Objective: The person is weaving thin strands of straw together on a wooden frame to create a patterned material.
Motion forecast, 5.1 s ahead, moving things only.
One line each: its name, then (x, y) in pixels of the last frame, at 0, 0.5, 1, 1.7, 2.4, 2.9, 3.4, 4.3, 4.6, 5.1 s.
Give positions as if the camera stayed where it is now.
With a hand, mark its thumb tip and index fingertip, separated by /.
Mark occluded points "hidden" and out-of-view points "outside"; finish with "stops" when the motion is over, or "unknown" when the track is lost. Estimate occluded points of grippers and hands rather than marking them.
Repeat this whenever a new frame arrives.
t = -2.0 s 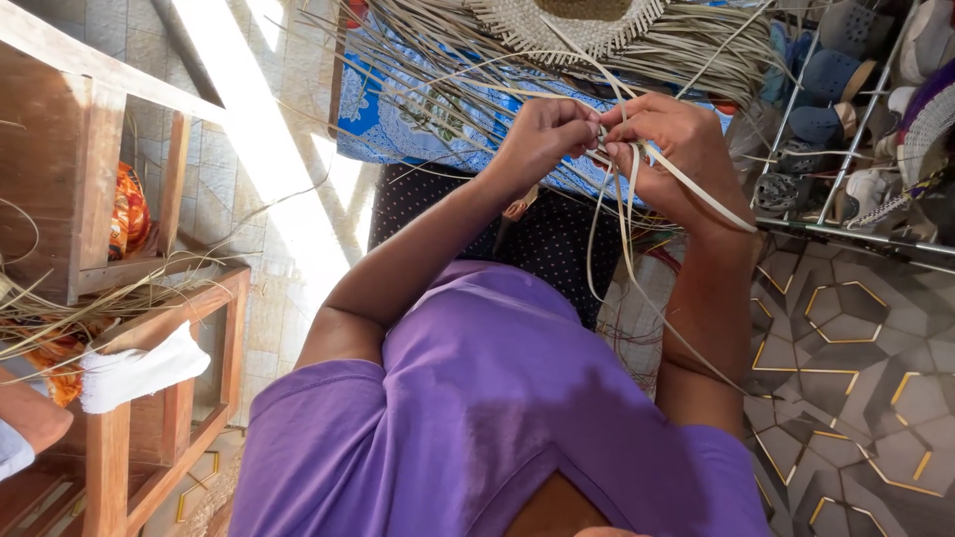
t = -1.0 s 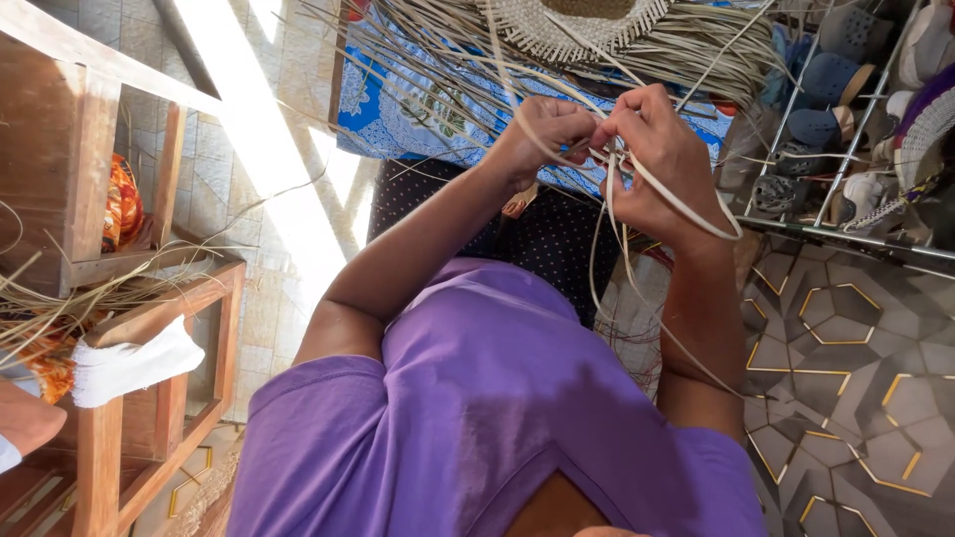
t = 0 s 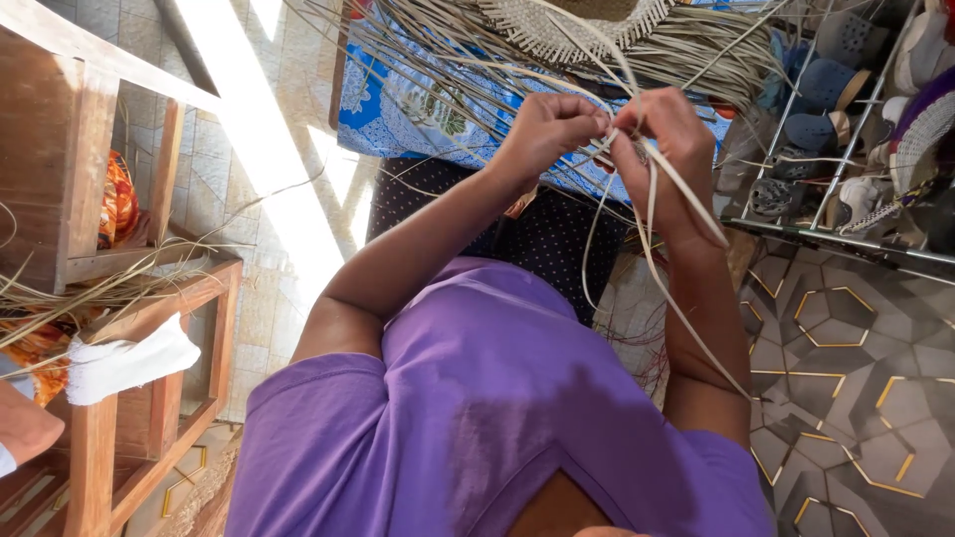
knotted bunch of straw strands: (624, 137) (637, 139) (640, 149) (662, 110) (681, 141) (696, 176) (704, 214) (721, 179) (578, 131) (572, 149)
left hand: (605, 127)/(605, 131) (596, 115)/(600, 93) (633, 143)/(645, 103) (632, 125)/(650, 125) (675, 149)/(647, 166) (663, 182)/(645, 208) (665, 215)/(639, 221) unknown
right hand: (620, 129)/(618, 131) (621, 115)/(637, 117) (625, 117)/(640, 116) (672, 94)/(688, 94) (682, 164)/(692, 102) (945, 150)/(928, 168) (808, 217)/(849, 205) (821, 298)/(802, 302) (647, 201)/(625, 207) (577, 152)/(567, 184)

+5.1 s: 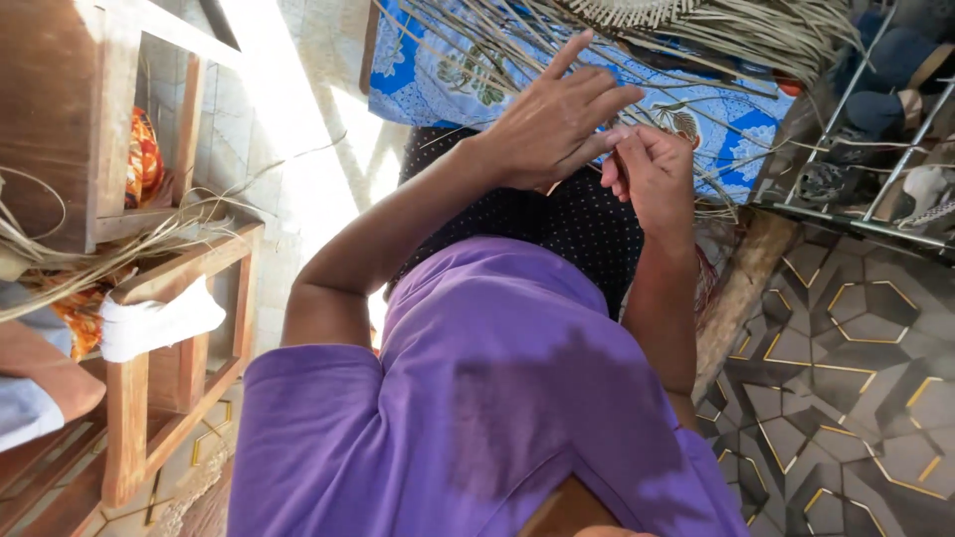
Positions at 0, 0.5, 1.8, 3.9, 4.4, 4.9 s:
knotted bunch of straw strands: (615, 125) (630, 130) (614, 151) (539, 203) (538, 224) (541, 234)
left hand: (625, 133)/(640, 97) (604, 117)/(616, 115) (598, 160)/(609, 177) unknown
right hand: (619, 128)/(605, 163) (609, 142)/(630, 116) (619, 129)/(635, 141) (719, 361)/(721, 370) (695, 375)/(697, 388) (682, 399)/(680, 401)

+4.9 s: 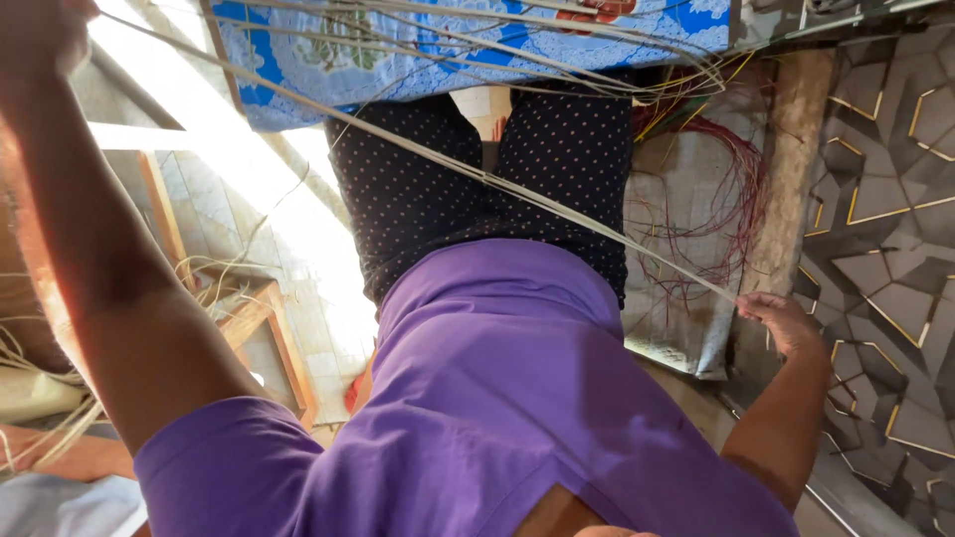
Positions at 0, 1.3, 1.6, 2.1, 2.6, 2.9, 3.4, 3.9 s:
single straw strand: hidden hidden (734, 25) (732, 14) (536, 126) (520, 120) (461, 183) (522, 150)
left hand: outside/(98, 15) (412, 28)/(403, 32) (411, 63)/(403, 72) (407, 96)/(400, 106) (540, 161)/(541, 130) (515, 175)/(507, 179) (355, 180)/(364, 200) (485, 175)/(482, 185)
right hand: (737, 298)/(737, 300) (751, 48)/(767, 35) outside/(758, 1) outside (544, 161)/(553, 164) (550, 153)/(549, 165) unknown

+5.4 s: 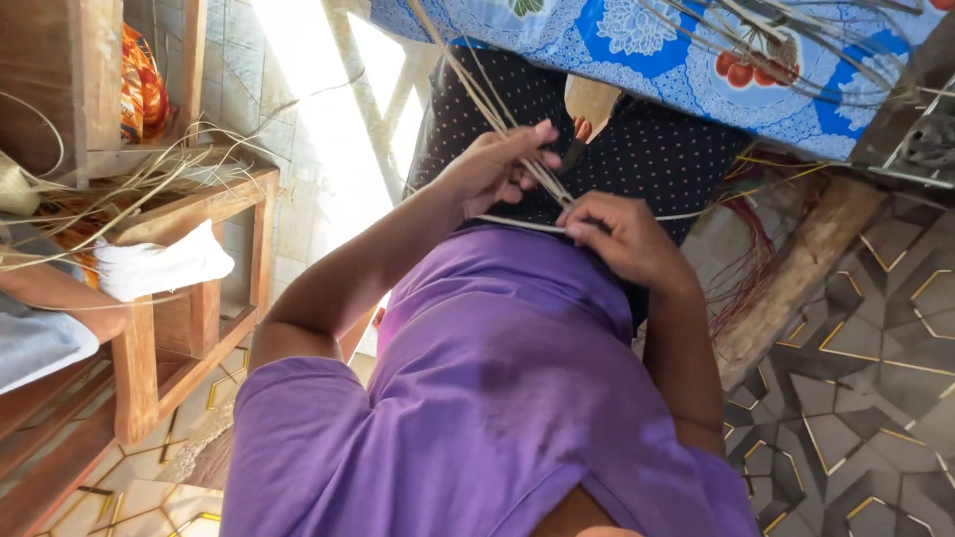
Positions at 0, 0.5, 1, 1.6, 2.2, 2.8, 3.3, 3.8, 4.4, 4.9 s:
knotted bunch of straw strands: (561, 195) (585, 115) (600, 74) (605, 97) (674, 191) (676, 191) (664, 181) stops
single straw strand: (530, 225) (530, 225) (530, 225) (485, 84) (586, 127) (572, 164) (571, 143) (571, 149) (576, 145) (589, 140)
right hand: (563, 223)/(566, 230) (577, 143)/(582, 158) (588, 96)/(591, 109) (593, 113)/(590, 127) (652, 207)/(643, 216) (659, 211)/(658, 218) (667, 175)/(677, 181) (669, 177)/(677, 180) (674, 179)/(680, 183) (691, 174)/(692, 179)

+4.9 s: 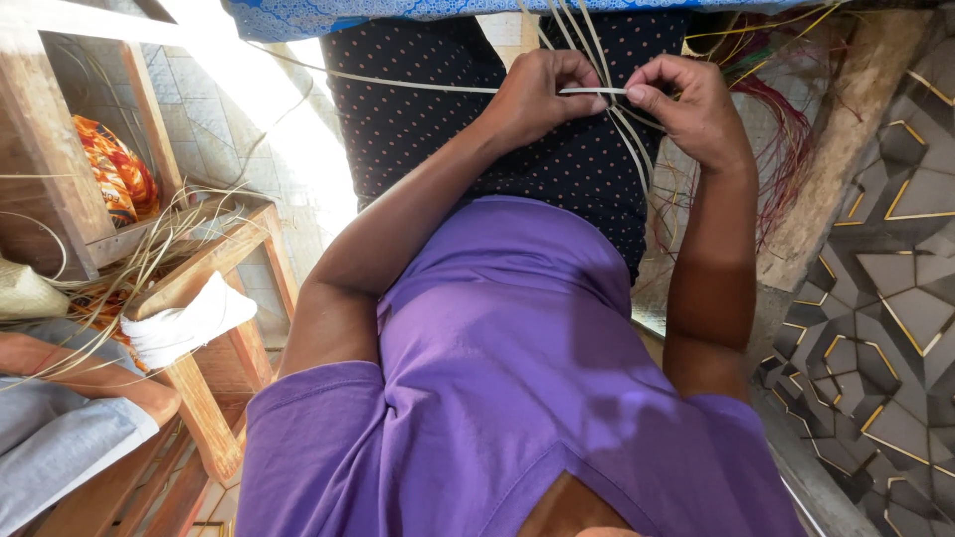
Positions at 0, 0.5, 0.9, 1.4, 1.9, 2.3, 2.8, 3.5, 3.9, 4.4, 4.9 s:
single straw strand: (500, 91) (501, 119) stops
left hand: (600, 105)/(593, 100) (603, 104)/(610, 101) (606, 105)/(609, 111) (599, 105)/(605, 113) (599, 106)/(603, 115) (603, 100)/(592, 121) (593, 96)/(590, 108) stops
right hand: (626, 88)/(629, 94) (627, 92)/(634, 93) (626, 95)/(632, 96) (625, 110)/(638, 109) (627, 119)/(636, 136) (612, 83)/(609, 94) (609, 81)/(609, 74) (606, 82)/(605, 76) (605, 85)/(615, 82) (610, 95)/(624, 105) (603, 133)/(621, 119)

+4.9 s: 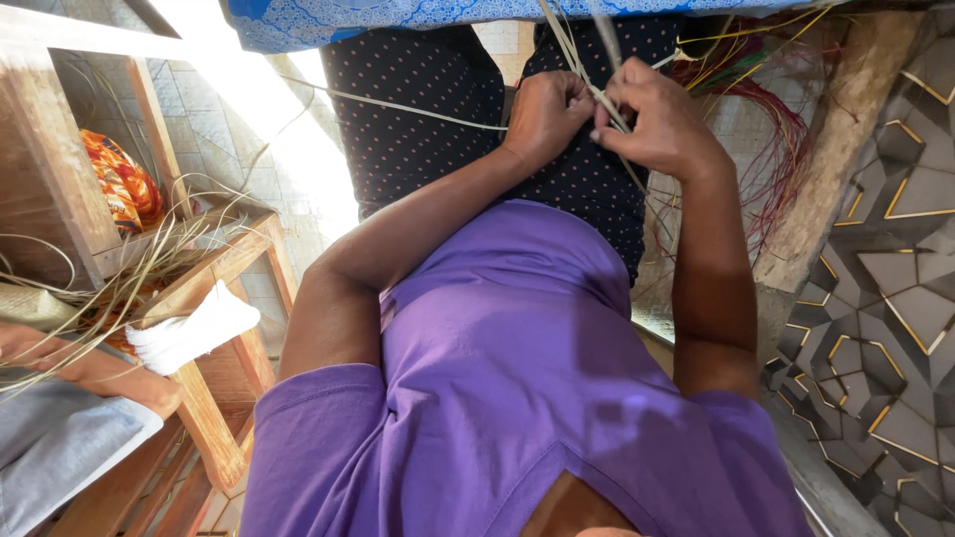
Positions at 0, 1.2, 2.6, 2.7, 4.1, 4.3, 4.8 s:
knotted bunch of straw strands: (597, 94) (600, 104) (607, 102) (605, 101) (608, 119) (604, 104) (595, 107)
single straw strand: (500, 128) (498, 130) (460, 145) (459, 149) (524, 195) (528, 197) (520, 197)
left hand: (586, 103)/(587, 111) (584, 105)/(596, 106) (592, 87)/(576, 107) (590, 91)/(570, 115) (614, 104)/(603, 85) (563, 45)/(572, 43) (500, 28)/(512, 32)
right hand: (598, 133)/(615, 119) (603, 104)/(606, 95) (603, 116)/(604, 91) (591, 125)/(605, 93) (607, 106)/(612, 112) (612, 113)/(613, 120) (611, 116)/(611, 115)

